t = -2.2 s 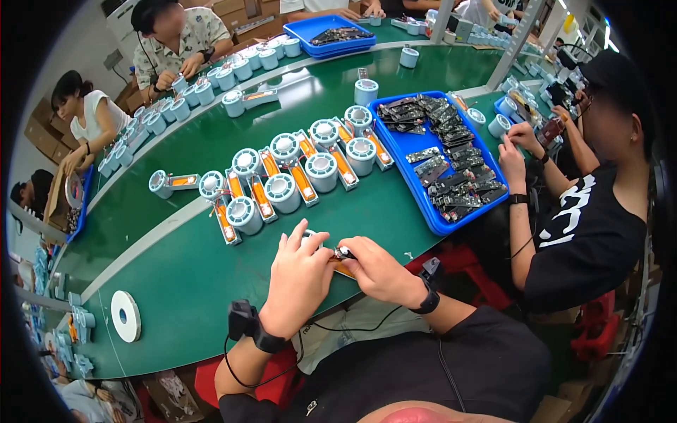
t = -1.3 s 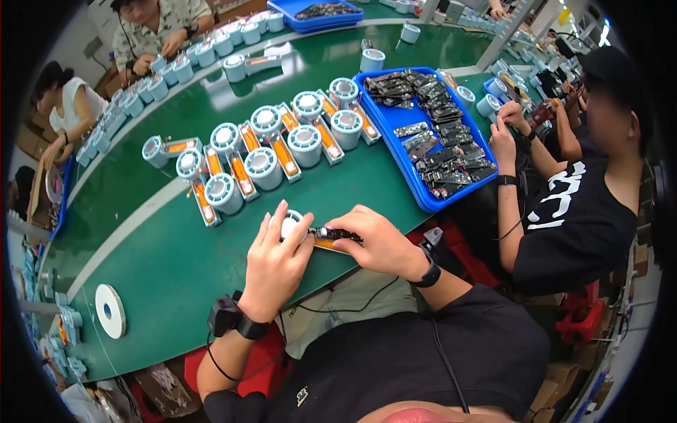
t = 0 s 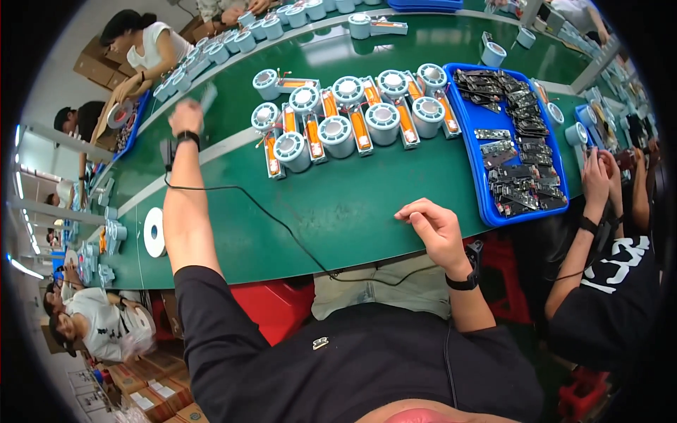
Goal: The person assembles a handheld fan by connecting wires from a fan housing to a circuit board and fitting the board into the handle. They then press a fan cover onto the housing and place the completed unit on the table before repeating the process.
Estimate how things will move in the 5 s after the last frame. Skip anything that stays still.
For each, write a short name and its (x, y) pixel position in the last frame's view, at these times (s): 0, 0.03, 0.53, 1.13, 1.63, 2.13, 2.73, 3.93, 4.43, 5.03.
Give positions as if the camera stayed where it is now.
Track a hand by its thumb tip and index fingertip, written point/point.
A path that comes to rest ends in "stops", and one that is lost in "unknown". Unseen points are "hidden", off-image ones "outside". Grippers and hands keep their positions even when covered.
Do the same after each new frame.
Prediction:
light blue handheld fan: (203, 103) (212, 113) (310, 95) stops
light blue handheld fan: (277, 84) (277, 84) (320, 79) (360, 206) (349, 205) (366, 196) (391, 196) (387, 195) (387, 187) (387, 187)
light blue fan with glossy handle cover: hidden hidden hidden hidden hidden hidden hidden (539, 216) (335, 196) (340, 171)
left hand: (210, 99)/(209, 97) (206, 112)/(205, 110) (315, 84)/(318, 72) (330, 194)/(347, 194) (331, 200)/(348, 198) (355, 200)/(376, 196) (375, 205)/(399, 199) (384, 215)/(384, 182) (324, 242)/(327, 164) (344, 200)/(347, 141)
right hand: (418, 216)/(408, 215) (414, 215)/(405, 215) (419, 226)/(413, 226) (528, 179)/(530, 165) (557, 218)/(555, 212) (526, 164)/(524, 145) (522, 141)/(515, 132) (515, 218)/(525, 192) (356, 219)/(389, 151) (358, 208)/(349, 189)

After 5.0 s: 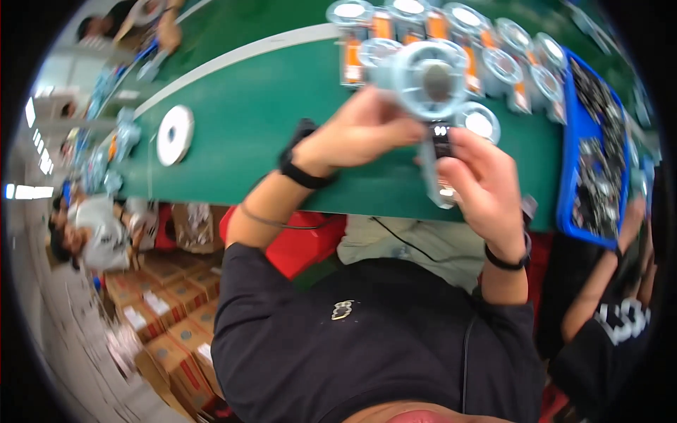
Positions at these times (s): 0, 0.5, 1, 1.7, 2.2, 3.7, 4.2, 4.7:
black circuit board: hidden (402, 124) (402, 124) (402, 124) (404, 116) (463, 159) stops
light blue fan with glossy handle cover: (432, 106) (251, 96) (142, 164) (143, 162) (143, 162) hidden hidden hidden
left hand: (428, 145)/(440, 71) (284, 97)/(292, 64) (141, 162)/(145, 155) (151, 129)/(150, 122) (405, 134)/(396, 111) (459, 169)/(470, 150) stops
right hand: (439, 159)/(429, 131) (479, 179)/(477, 156) (546, 170)/(537, 170) (525, 168)/(520, 168) (503, 173)/(498, 157) (469, 160)/(474, 153) (475, 156)/(476, 154) (474, 155)/(474, 153)

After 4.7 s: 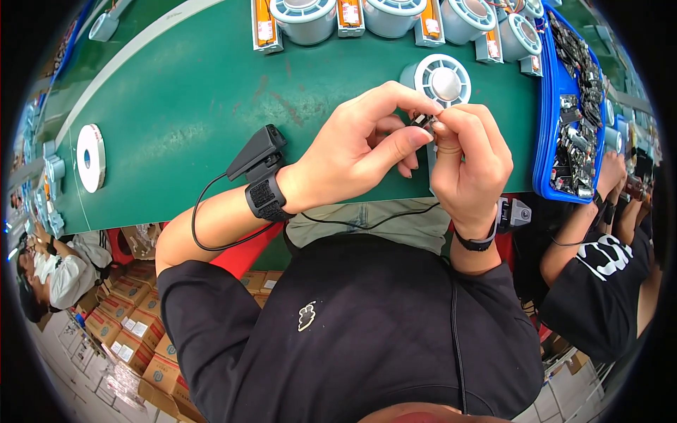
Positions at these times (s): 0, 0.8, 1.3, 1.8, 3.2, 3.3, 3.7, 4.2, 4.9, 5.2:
black circuit board: (420, 123) (424, 122) (417, 128) (424, 127) (418, 125) (417, 125) (414, 108) (403, 110) (401, 145) (393, 140)
left hand: (418, 135)/(435, 111) (425, 136)/(439, 112) (418, 138)/(431, 126) (424, 138)/(436, 127) (410, 133)/(427, 107) (411, 127)/(430, 103) (408, 114)/(432, 89) (399, 102)/(424, 81) (412, 147)/(431, 116) (404, 149)/(423, 117)
right hand: (437, 116)/(437, 114) (440, 127)/(443, 121) (433, 123)/(440, 121) (441, 131)/(453, 118) (437, 121)/(433, 110) (433, 137)/(432, 122) (431, 139)/(436, 120) (448, 134)/(454, 123) (435, 131)/(444, 130) (430, 131)/(439, 129)

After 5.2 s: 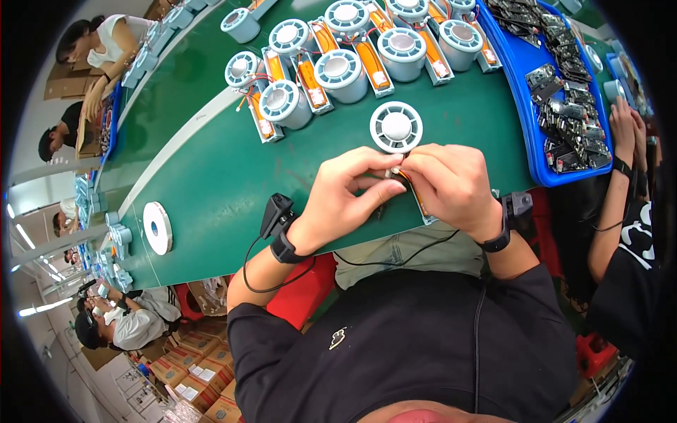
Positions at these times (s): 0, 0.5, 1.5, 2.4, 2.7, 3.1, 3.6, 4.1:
light blue handheld fan: (398, 140) (398, 140) (398, 140) (398, 140) (411, 137) (422, 150) (416, 132) (410, 127)
black circuit board: (385, 185) (391, 198) (402, 196) (448, 163) (454, 148) (449, 138) (454, 157) (445, 146)
light blue handheld fan: (245, 20) (245, 20) (209, 67) (240, 131) stops
left hand: (394, 190)/(400, 159) (397, 191)/(407, 167) (220, 74)/(205, 63) (402, 179)/(407, 132) (416, 157)/(427, 142) (431, 146)/(425, 139) (401, 158)/(408, 144) (408, 154)/(412, 145)
right hand: (409, 168)/(411, 165) (413, 168)/(421, 162) (428, 155)/(427, 150) (432, 181)/(441, 165) (451, 157)/(460, 146) (453, 149)/(441, 126) (446, 159)/(441, 131) (438, 160)/(436, 135)

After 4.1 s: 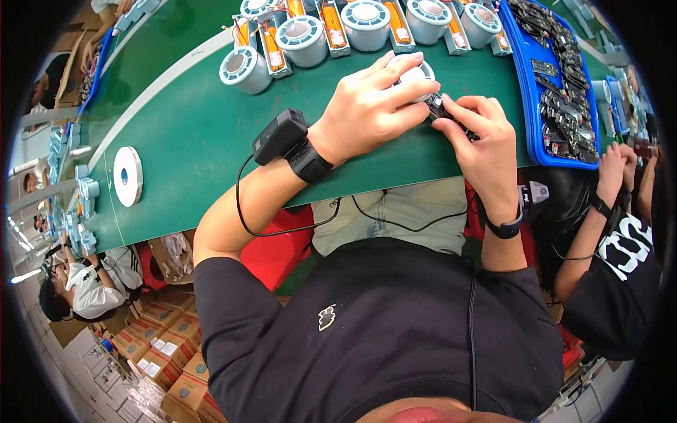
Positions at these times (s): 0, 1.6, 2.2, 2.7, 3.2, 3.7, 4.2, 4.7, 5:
light blue handheld fan: (421, 87) (204, 21) stops
light blue handheld fan: (243, 62) (215, 87) (391, 103) (388, 85) stops
black circuit board: hidden hidden (568, 66) (302, 151) (360, 121) (354, 113) (362, 131) (378, 112) (374, 118)
left hand: (415, 112)/(421, 104) (222, 103)/(206, 83) (388, 126)/(404, 117) (334, 160)/(328, 124) (364, 129)/(357, 99) (364, 126)/(358, 98) (371, 120)/(371, 95) (385, 120)/(380, 97) (392, 126)/(386, 108)
right hand: (441, 124)/(443, 100) (523, 62)/(514, 44) (561, 82)/(563, 68) (420, 145)/(405, 123) (411, 117)/(418, 111) (369, 109)/(367, 100) (388, 108)/(380, 96) (398, 106)/(393, 102) (396, 110)/(405, 103)

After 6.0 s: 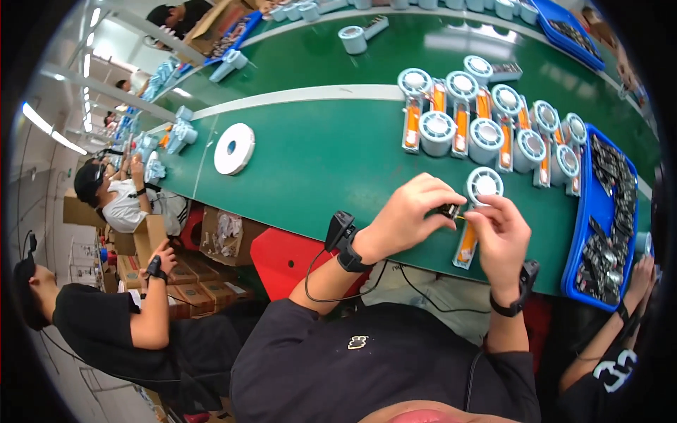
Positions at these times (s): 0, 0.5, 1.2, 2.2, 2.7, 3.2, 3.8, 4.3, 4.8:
light blue handheld fan: (480, 199) (480, 199) (480, 199) (480, 199) (480, 199) (480, 199) (480, 199) (480, 199) (477, 237)
black circuit board: (447, 210) (447, 206) (451, 214) (461, 181) (465, 181) (463, 185) (459, 193) (458, 199) (503, 244)
left hand: (452, 224)/(463, 199) (453, 221)/(459, 194) (449, 215)/(455, 201) (464, 220)/(475, 208) (473, 224)/(478, 218) (473, 228)/(479, 221) (469, 233)/(478, 226) (471, 236)/(481, 223) (495, 229)/(499, 220)
right hand: (478, 213)/(476, 210) (468, 208)/(466, 203) (472, 212)/(475, 207) (482, 219)/(480, 217) (486, 223)/(481, 213) (484, 235)/(480, 218) (479, 243)/(478, 222) (490, 238)/(488, 224) (493, 256)/(498, 250)

